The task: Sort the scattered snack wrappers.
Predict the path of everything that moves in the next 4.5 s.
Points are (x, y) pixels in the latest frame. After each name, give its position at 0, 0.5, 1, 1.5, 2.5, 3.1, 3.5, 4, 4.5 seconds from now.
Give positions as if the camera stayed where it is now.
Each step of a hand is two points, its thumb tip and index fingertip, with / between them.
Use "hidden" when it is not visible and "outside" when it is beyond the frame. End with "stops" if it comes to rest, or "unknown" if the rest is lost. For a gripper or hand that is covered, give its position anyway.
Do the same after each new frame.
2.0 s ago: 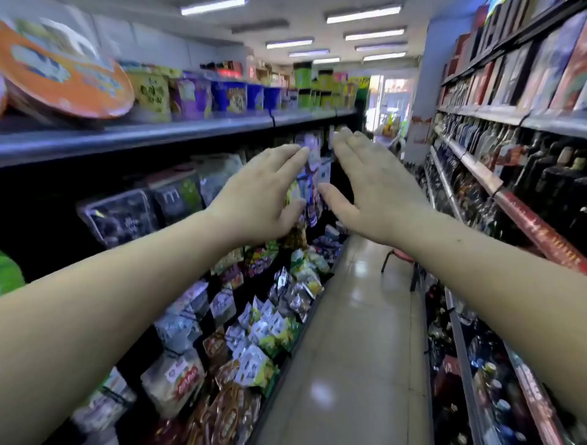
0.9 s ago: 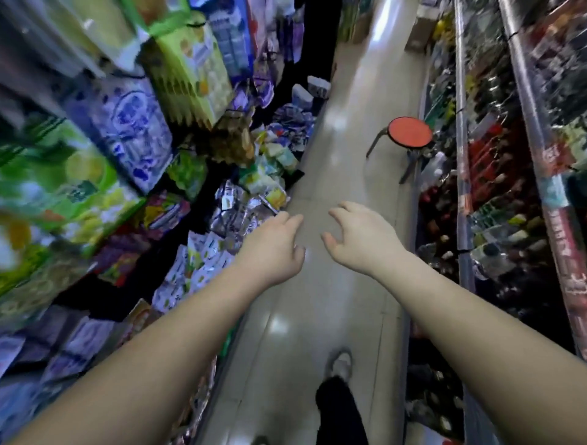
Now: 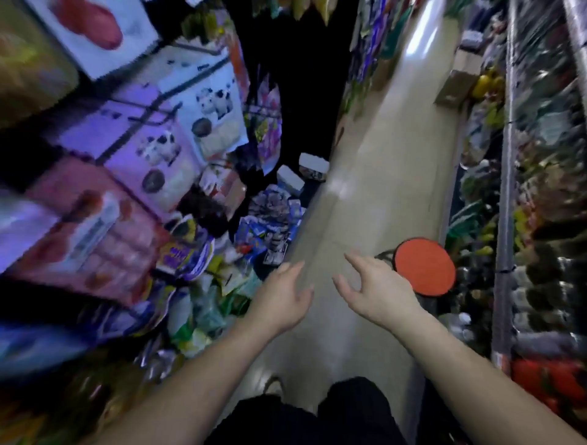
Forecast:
blue and white cardboard snack box: (290, 181) (290, 181) (290, 181) (290, 181) (290, 181) (290, 181) (290, 181) (299, 176) (301, 176)
left hand: (309, 287)/(301, 264) (323, 184)/(308, 184) (312, 156)/(296, 162) (320, 175)/(310, 179) (312, 204)/(303, 205) (314, 182)/(304, 182) (308, 185)/(299, 187) (316, 180)/(310, 181) (315, 183)/(313, 186)
right hand: (336, 279)/(347, 256) (341, 157)/(336, 160) (321, 129)/(315, 130) (319, 164)/(321, 164) (309, 191)/(303, 188) (311, 175)/(307, 171) (310, 173)/(306, 172) (305, 174)/(299, 168) (305, 172)/(299, 169)

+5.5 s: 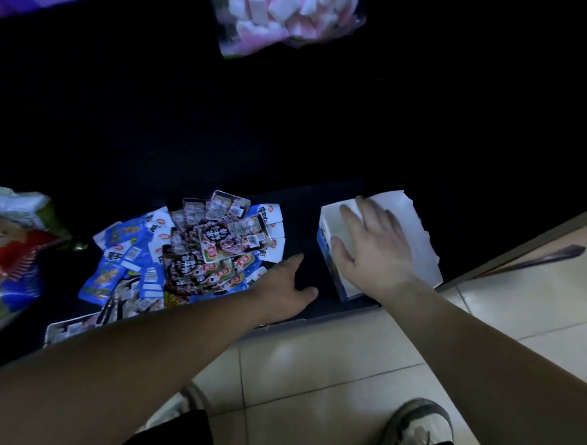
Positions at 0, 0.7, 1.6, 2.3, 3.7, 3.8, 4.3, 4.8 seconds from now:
blue and white cardboard snack box: (342, 246) (343, 255) (360, 241) stops
black snack packet: (234, 238) (234, 238) (234, 238) (239, 235) (278, 261) (280, 252) (289, 246) hidden
left hand: (313, 289)/(296, 249) (278, 301)/(273, 267) (234, 319)/(237, 295) (219, 252)/(179, 230) (259, 285)/(266, 258) (255, 279)/(265, 253) (213, 268)/(217, 255) (259, 280)/(263, 264)
right hand: (331, 240)/(339, 214) (309, 268)/(310, 238) (249, 274)/(258, 248) (264, 251)/(271, 231) (275, 272)/(277, 250) (265, 277)/(267, 251) (263, 274)/(270, 244) (271, 251)/(273, 232)

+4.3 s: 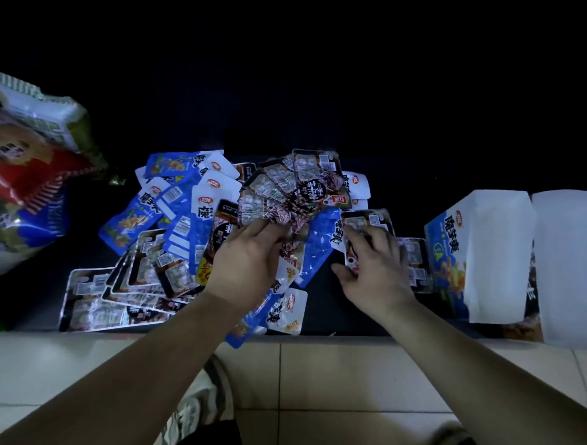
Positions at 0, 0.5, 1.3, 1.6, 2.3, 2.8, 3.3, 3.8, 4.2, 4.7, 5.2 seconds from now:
pile of blue snack packets: (176, 206) (176, 206) (176, 206) (176, 206) (176, 206) (187, 208) (234, 213) (231, 224) (215, 231) (218, 235) (204, 220)
fanned bunch of black snack packets: (293, 184) (293, 184) (320, 180) (316, 191) (376, 233) (373, 225) (374, 232) (298, 234) stops
bunch of black snack packets: (222, 237) (222, 237) (222, 237) (222, 237) (222, 237) (222, 237) (222, 237) (194, 225) (203, 233) (210, 228) (186, 206)
left hand: (275, 245)/(282, 230) (343, 281)/(352, 259) (329, 222)/(334, 182) (306, 216)/(325, 187) (318, 295)/(309, 252) (314, 261)/(315, 220) (285, 244)/(279, 210) (198, 268)/(182, 232) (197, 261)/(184, 223) (197, 240)/(184, 215) (160, 228)/(171, 216)
right hand: (334, 265)/(347, 227) (363, 243)/(369, 216) (363, 266)/(374, 224) (370, 255)/(382, 220) (335, 273)/(329, 236) (350, 248)/(347, 216) (345, 252)/(352, 221) (263, 214)/(280, 179) (234, 247)/(240, 207) (239, 258)/(241, 215) (237, 252)/(241, 213)

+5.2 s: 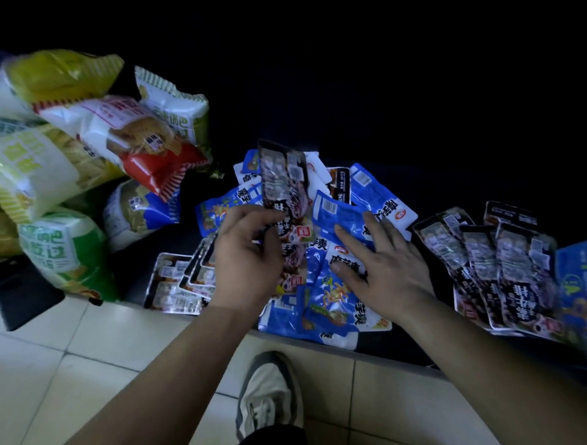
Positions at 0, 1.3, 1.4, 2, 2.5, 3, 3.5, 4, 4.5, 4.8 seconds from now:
pile of blue snack packets: (326, 243) (326, 243) (326, 243) (326, 243) (326, 243) (326, 243) (326, 243) (326, 243) (326, 243) (323, 226)
stack of black snack packets: (185, 275) (185, 275) (185, 275) (234, 270) (231, 265) (240, 252) (188, 223) (369, 277) (506, 250) (506, 246)
bunch of black snack packets: (284, 206) (488, 265) (488, 265) (488, 265) (488, 265) (488, 265) (488, 265) (488, 265) hidden hidden
left hand: (270, 228)/(282, 217) (318, 272)/(318, 250) (282, 266)/(272, 243) (207, 270)/(194, 255) (210, 273)/(185, 250) (261, 264)/(245, 243) (178, 236)/(164, 202) (343, 264)/(355, 263) (416, 270)/(432, 264) (395, 308)/(395, 260)
right hand: (336, 261)/(341, 220) (383, 298)/(382, 265) (344, 303)/(343, 264) (277, 288)/(289, 241) (243, 299)/(247, 242) (283, 287)/(260, 225) (251, 239)/(262, 187) (374, 244)/(393, 238) (453, 290)/(454, 259) (428, 270)/(436, 235)

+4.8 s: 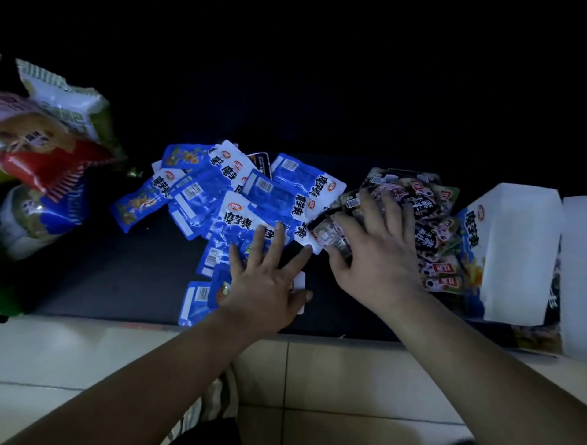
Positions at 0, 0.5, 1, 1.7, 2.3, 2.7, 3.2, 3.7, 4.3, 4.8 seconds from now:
pile of blue snack packets: (234, 216) (223, 215) (222, 220) (216, 228) (208, 235) (209, 240) (202, 244) (205, 251) stops
stack of black snack packets: (394, 220) (368, 212) (371, 217) stops
black snack packets with yellow corners: (260, 164) (260, 164) (260, 164) (260, 164) (260, 164) (255, 199) (249, 197) (254, 197) (266, 203) (275, 166)
left hand: (309, 287)/(309, 243) (262, 272)/(268, 249) (279, 255)/(280, 213) (262, 224)/(263, 195) (219, 208)/(217, 191) (248, 193)/(251, 160) (247, 186)/(239, 148) (246, 211)/(225, 149) (252, 215)/(255, 169) (249, 166)/(226, 125)
right hand: (334, 248)/(343, 216) (304, 239)/(317, 218) (299, 236)/(315, 218) (275, 236)/(277, 208) (254, 234)/(264, 197) (256, 211)/(266, 178) (258, 214)/(271, 178) (265, 221)/(282, 175) (260, 230)/(282, 169) (284, 185)/(320, 112)

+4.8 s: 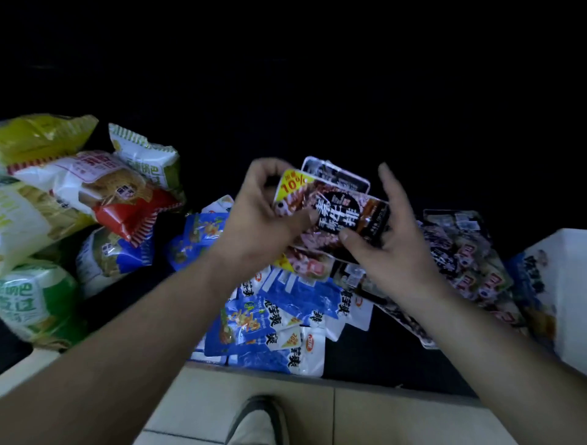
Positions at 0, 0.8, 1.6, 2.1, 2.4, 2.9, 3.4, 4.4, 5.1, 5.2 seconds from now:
pile of blue snack packets: (261, 298) (242, 283) (254, 289) (252, 283) (246, 278) (235, 272) (258, 258) stops
black snack packets with yellow corners: (330, 213) (459, 264) (446, 256) (446, 256) (446, 256) (446, 256) (442, 259) (392, 267) (388, 255) (385, 255)
black snack packet: hidden (372, 246) (372, 246) (372, 246) (372, 246) (339, 248) (341, 242) (402, 290) (401, 290) (394, 285)
left hand: (311, 216)/(291, 180) (349, 321)/(353, 281) (262, 300)/(241, 255) (265, 284)/(244, 240) (309, 356)/(289, 280) (342, 309)/(334, 253) (355, 275)/(361, 249) (386, 283)/(367, 266) (377, 269)/(346, 238) (375, 267)/(342, 232)
right hand: (343, 233)/(379, 168) (398, 320)/(401, 288) (311, 266)/(328, 231) (288, 284)/(295, 239) (305, 290)/(311, 254) (350, 293)/(342, 261) (421, 312)/(433, 261) (440, 298)/(432, 310) (414, 292)/(451, 240) (408, 286)/(436, 238)

